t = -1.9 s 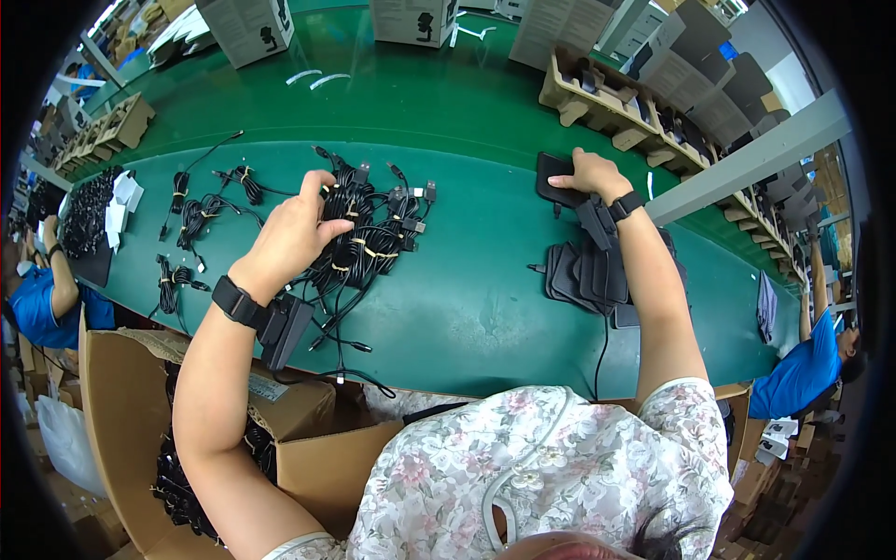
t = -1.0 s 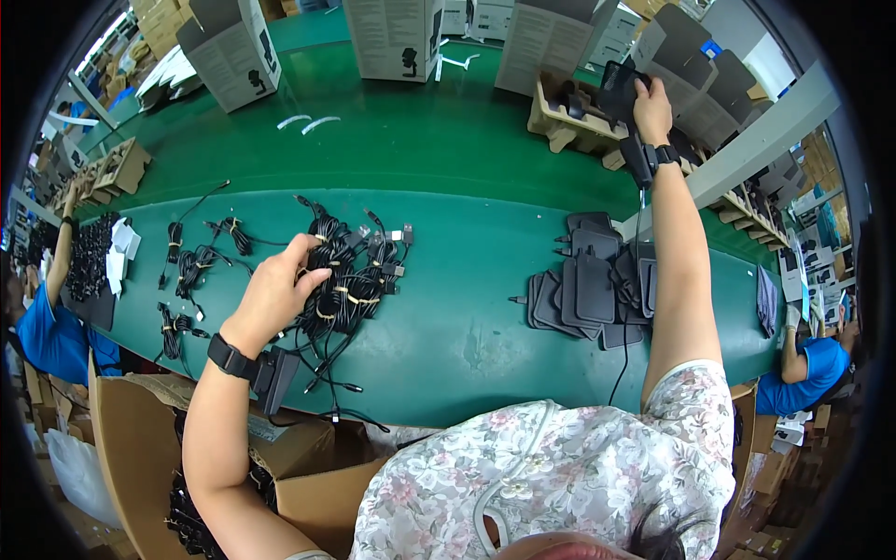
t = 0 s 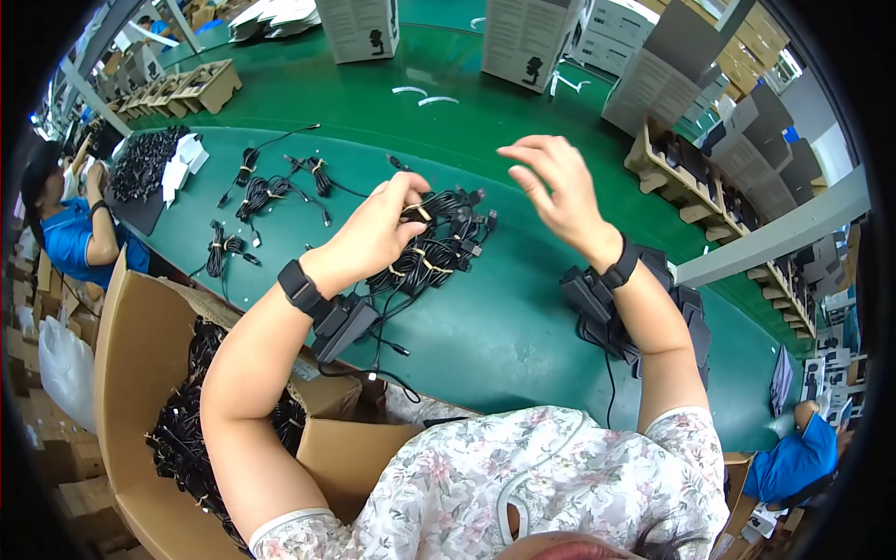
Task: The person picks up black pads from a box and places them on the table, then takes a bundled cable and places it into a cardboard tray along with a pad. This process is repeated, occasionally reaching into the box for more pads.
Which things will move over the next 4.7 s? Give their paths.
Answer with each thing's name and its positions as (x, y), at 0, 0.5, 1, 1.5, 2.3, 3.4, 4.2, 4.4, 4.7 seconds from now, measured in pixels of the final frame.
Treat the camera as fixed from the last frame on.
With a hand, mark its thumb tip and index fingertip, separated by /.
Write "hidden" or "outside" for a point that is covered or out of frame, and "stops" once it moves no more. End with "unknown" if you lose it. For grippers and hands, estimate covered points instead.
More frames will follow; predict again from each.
bundled black cable: (421, 213) (506, 134) (455, 185) (587, 136) hidden hidden hidden hidden hidden
left hand: (426, 230)/(425, 192) (444, 213)/(445, 197) (451, 207)/(462, 227) (430, 232)/(435, 223) (408, 251)/(415, 232) (417, 231)/(420, 215) (372, 219)/(384, 205) stops
right hand: (517, 175)/(510, 152) (517, 158)/(511, 151) (453, 211)/(456, 175) (592, 158)/(589, 135) (669, 127)/(677, 126) (653, 188)/(656, 160) (722, 448)/(729, 441) (704, 483)/(711, 479) (696, 487)/(698, 492)

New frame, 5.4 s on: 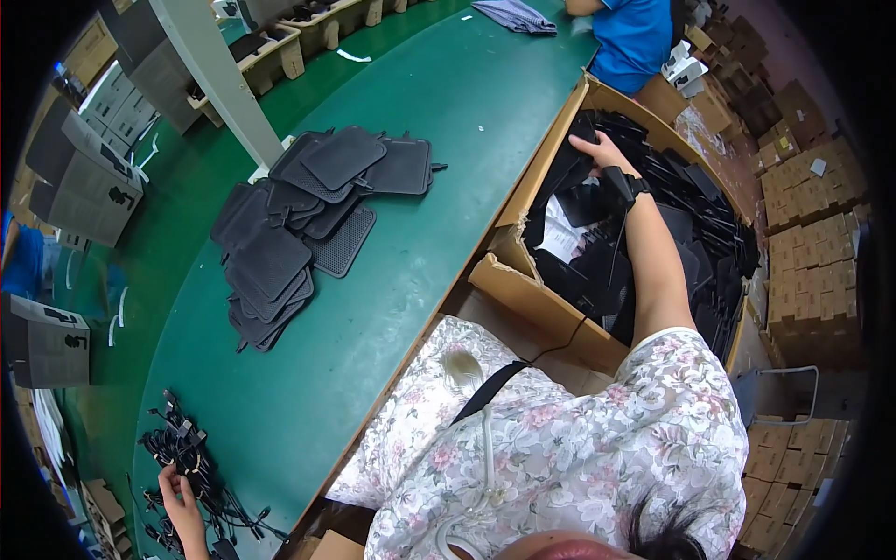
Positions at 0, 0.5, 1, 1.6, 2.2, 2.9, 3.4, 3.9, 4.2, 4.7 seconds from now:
stack of black pads: (584, 132) (586, 132) (615, 159) (360, 151) (295, 198) (293, 210) (281, 222) (275, 215) stops
right hand: (575, 133)/(582, 139) (567, 143)/(574, 134) (623, 152)/(627, 149) (414, 120)/(409, 91) (324, 163)/(329, 166) (338, 202)/(358, 176) (340, 222)/(328, 187) (548, 108)/(553, 80) (632, 155)/(644, 120) (624, 158)/(627, 127)

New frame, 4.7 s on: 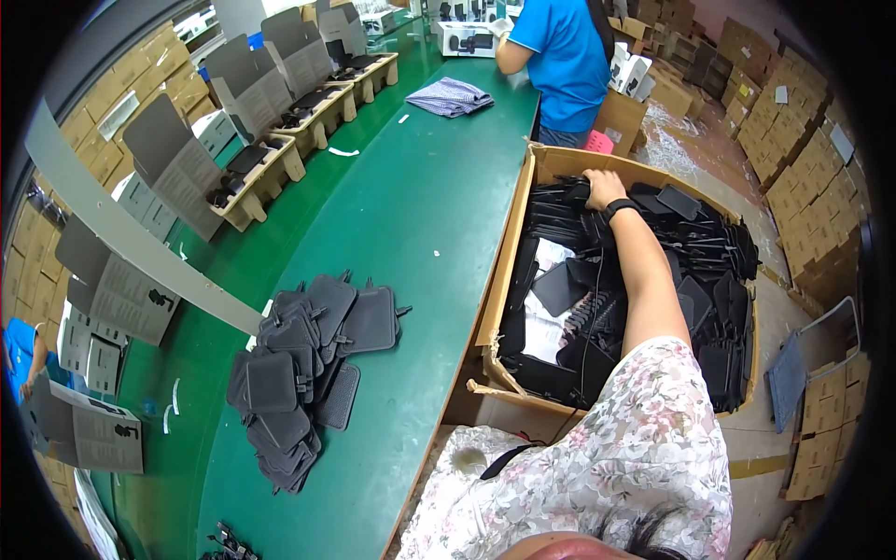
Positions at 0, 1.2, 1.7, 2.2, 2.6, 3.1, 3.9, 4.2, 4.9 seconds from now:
stack of black pads: (571, 193) (572, 194) (566, 193) (570, 196) (463, 187) (356, 234) (369, 242) stops
right hand: (591, 207)/(583, 174) (585, 218)/(585, 182) (585, 213)/(571, 183) (581, 208)/(567, 180) (483, 204)/(472, 160) (363, 224)/(372, 203) (560, 153)/(570, 123) (731, 195)/(747, 190) (727, 224)/(735, 214)

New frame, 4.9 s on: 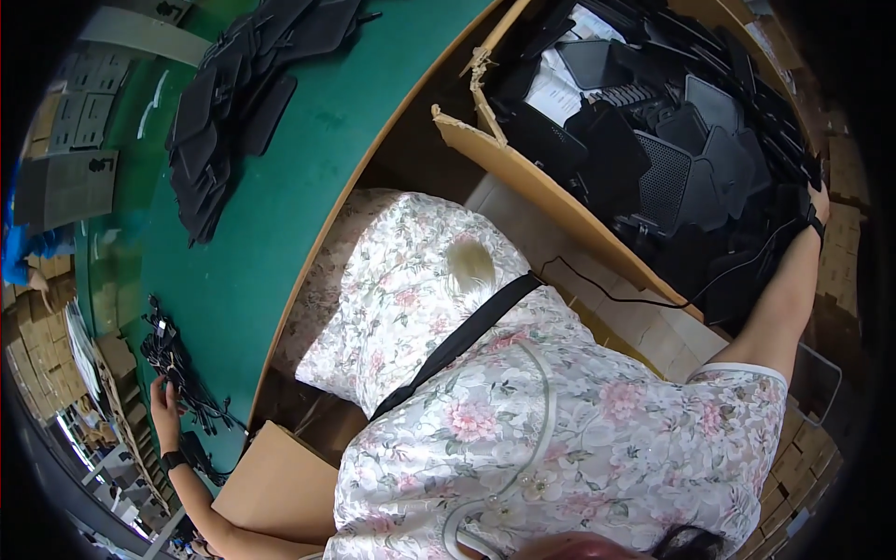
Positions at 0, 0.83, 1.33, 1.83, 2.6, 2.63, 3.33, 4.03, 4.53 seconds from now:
stack of black pads: (798, 164) (782, 44) outside outside outside outside outside stops
stack of black pads: hidden hidden hidden hidden hidden hidden (669, 186) (635, 154) (620, 133)

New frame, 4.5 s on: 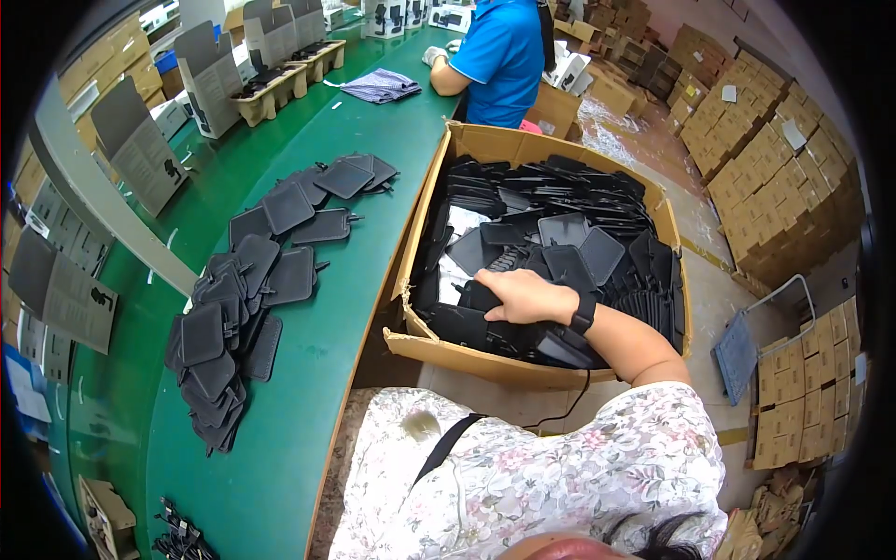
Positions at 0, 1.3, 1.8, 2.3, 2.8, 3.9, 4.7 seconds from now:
stack of black pads: (484, 297) (502, 159) (261, 250) (216, 287) (225, 294) stops
stack of black pads: hidden hidden hidden hidden hidden (477, 292) (518, 242)
right hand: (491, 320)/(481, 281) (497, 161)/(504, 134) (254, 250)/(256, 212) (213, 296)/(226, 253) (314, 226)/(303, 181) (491, 299)/(484, 252) (523, 231)/(527, 214)

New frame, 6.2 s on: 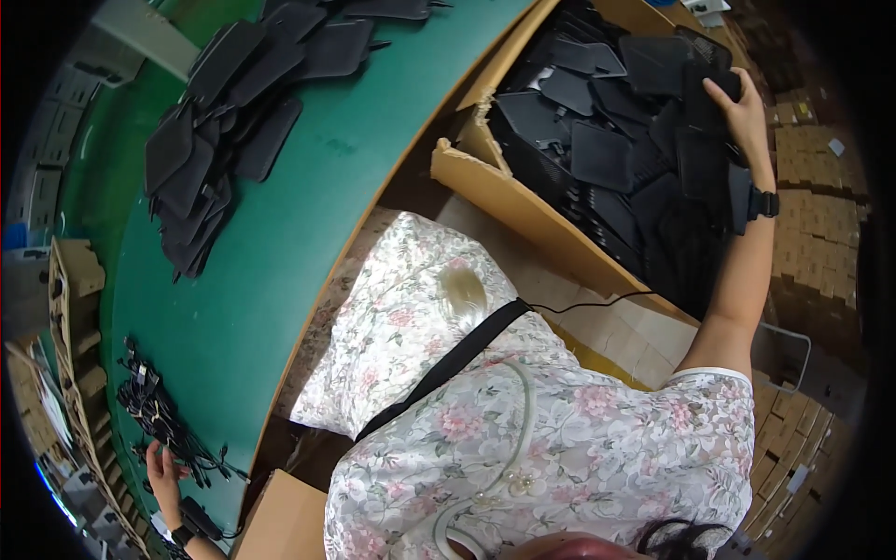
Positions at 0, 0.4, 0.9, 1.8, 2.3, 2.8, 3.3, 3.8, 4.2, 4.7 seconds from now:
stack of black pads: (689, 81) (646, 4) (147, 162) (154, 286) (141, 299) (141, 299) (141, 299) hidden hidden hidden
black square pad: hidden hidden hidden (172, 258) (145, 269) (52, 220) (65, 215) (50, 238) stops
bundled black cable: hidden hidden hidden hidden (130, 405) (130, 405) (130, 405) (132, 406) (105, 399) (82, 431)
left hand: (163, 451)/(157, 440) (174, 448)/(168, 438) (175, 435)/(172, 433) (168, 430)/(172, 419) (171, 425)/(171, 415) (173, 426)/(177, 435) (173, 422)/(172, 429) (153, 411)/(164, 420) (111, 392)/(98, 406) (77, 438)/(75, 405)
right hand: (703, 84)/(715, 69) (678, 8)/outside (164, 102)/(161, 66) (153, 231)/(114, 239) (142, 244)/(122, 261) (30, 213)/(27, 221) (53, 209)/(48, 213) (129, 393)/(126, 400) (110, 390)/(101, 389) (73, 419)/(73, 411)

